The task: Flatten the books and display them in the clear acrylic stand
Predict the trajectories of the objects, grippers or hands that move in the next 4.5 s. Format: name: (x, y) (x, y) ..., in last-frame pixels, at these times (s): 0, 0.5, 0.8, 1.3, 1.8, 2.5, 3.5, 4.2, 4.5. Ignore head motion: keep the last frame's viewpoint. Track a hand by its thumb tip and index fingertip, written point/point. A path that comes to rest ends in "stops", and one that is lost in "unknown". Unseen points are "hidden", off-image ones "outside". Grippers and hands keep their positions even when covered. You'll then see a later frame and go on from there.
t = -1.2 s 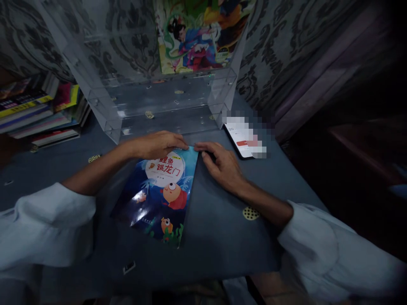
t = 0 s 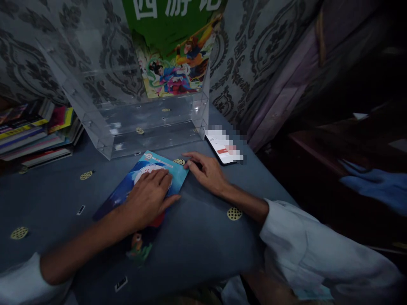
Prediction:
blue picture book with cartoon carp cover: (144, 197) (140, 194) (141, 191) (142, 192) (137, 194) (150, 186) stops
left hand: (179, 195)/(174, 180) (176, 191)/(173, 185) (176, 188)/(174, 183) (175, 187)/(174, 184) (165, 183)/(167, 172) (156, 166)/(154, 155) (176, 219)/(179, 205) (178, 218)/(178, 208) (176, 217)/(176, 213)
right hand: (188, 162)/(180, 156) (193, 163)/(184, 158) (195, 159)/(186, 155) (195, 166)/(183, 160) (183, 179)/(176, 177) (167, 161)/(162, 153) (169, 169)/(163, 165) (183, 198)/(170, 197) (187, 218)/(176, 216)

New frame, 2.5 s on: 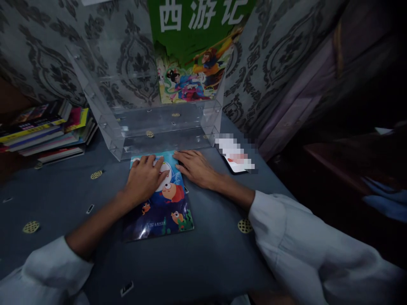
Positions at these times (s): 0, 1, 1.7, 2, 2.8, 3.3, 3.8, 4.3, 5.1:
left hand: (165, 170)/(163, 159) (185, 228)/(187, 213) (187, 227)/(186, 216) (185, 226)/(184, 221) (169, 162)/(178, 156) (178, 174)/(178, 158) (149, 169)/(153, 160) (142, 170)/(146, 160) (145, 172)/(146, 161)
right hand: (176, 166)/(171, 158) (178, 174)/(171, 170) (193, 206)/(180, 204) (197, 228)/(185, 225) (197, 238)/(191, 240) (180, 210)/(172, 209) (168, 169)/(165, 159) (170, 208)/(166, 172) (184, 248)/(165, 186)

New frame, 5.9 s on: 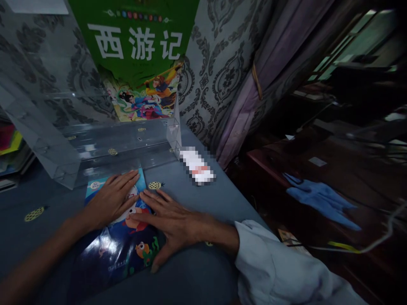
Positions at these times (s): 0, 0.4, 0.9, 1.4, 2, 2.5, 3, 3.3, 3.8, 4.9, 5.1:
blue picture book with cartoon carp cover: (117, 222) (116, 223) (116, 216) (115, 220) (116, 219) (115, 220) (119, 212) (121, 205) (118, 182) (126, 185) (123, 191)
left hand: (138, 195)/(142, 177) (138, 195)/(143, 177) (138, 207)/(146, 188) (145, 269)/(162, 239) (101, 228)/(94, 197) unknown

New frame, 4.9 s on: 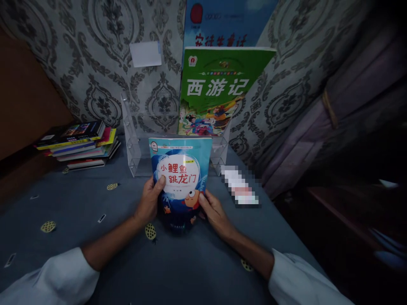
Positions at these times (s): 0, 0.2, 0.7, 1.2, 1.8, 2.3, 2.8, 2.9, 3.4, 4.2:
blue picture book with cartoon carp cover: (180, 183) (178, 187) (177, 199) (180, 191) (179, 181) (179, 183) (183, 177) (184, 174) (184, 215) (185, 222)
left hand: (164, 175)/(169, 172) (163, 174)/(169, 174) (164, 175)/(170, 177) (169, 173)/(168, 172) (154, 168)/(162, 169) (160, 172)/(166, 167) (170, 179)/(168, 167) (168, 179)/(167, 168) (171, 218)/(181, 203) (171, 229)/(183, 218)
right hand: (197, 193)/(186, 189) (200, 193)/(190, 203) (203, 191)/(194, 209) (212, 187)/(195, 207) (202, 191)/(192, 187) (201, 192)/(191, 185) (207, 188)/(197, 182) (209, 188)/(198, 181) (211, 199)/(200, 191) (163, 197)/(152, 188)

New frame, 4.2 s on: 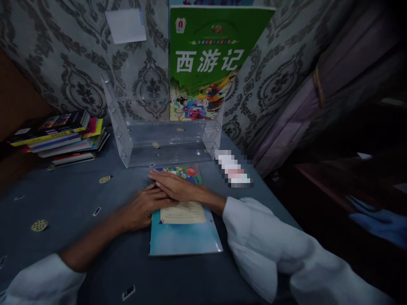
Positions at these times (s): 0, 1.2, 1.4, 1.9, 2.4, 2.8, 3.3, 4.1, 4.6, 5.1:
left hand: (168, 215)/(180, 204) (142, 192)/(158, 182) (141, 206)/(158, 199) (140, 253)/(160, 249) (184, 185)/(190, 177) (205, 231)/(219, 225) (206, 257)/(222, 250) (209, 263)/(222, 262) (189, 222)/(204, 215) (173, 195)/(173, 178)
right hand: (158, 185)/(147, 178) (188, 184)/(180, 172) (188, 184)/(180, 172) (188, 183)/(180, 172) (199, 163)/(188, 160) (197, 165)/(186, 162) (187, 182)/(181, 171) (167, 187)/(168, 173) (158, 235)/(153, 213) (191, 258)/(187, 218)

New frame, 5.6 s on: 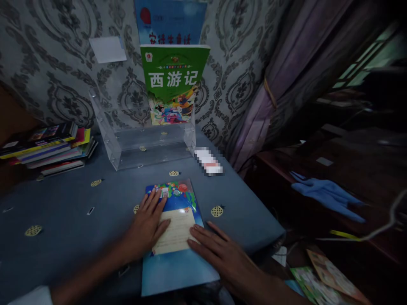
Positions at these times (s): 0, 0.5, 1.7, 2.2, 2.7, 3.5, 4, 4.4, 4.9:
blue picture book with cartoon carp cover: (174, 230) (174, 210) (181, 58) (176, 56) (174, 71) (169, 79) (167, 84) (172, 88) (180, 87)
left hand: (167, 219)/(168, 196) (136, 230)/(152, 200) (159, 54)/(158, 41) (155, 43)/(157, 40) (156, 60)/(157, 56) (152, 77)/(145, 76) (149, 83)/(143, 82) (152, 85)/(150, 83) (155, 90)/(155, 83)
right hand: (204, 266)/(185, 241) (204, 216)/(192, 205) (203, 53)/(203, 47) (198, 50)/(197, 45) (193, 65)/(191, 65) (188, 69)/(190, 77) (186, 77)/(190, 84) (189, 87)/(192, 90) (191, 90)/(192, 91)

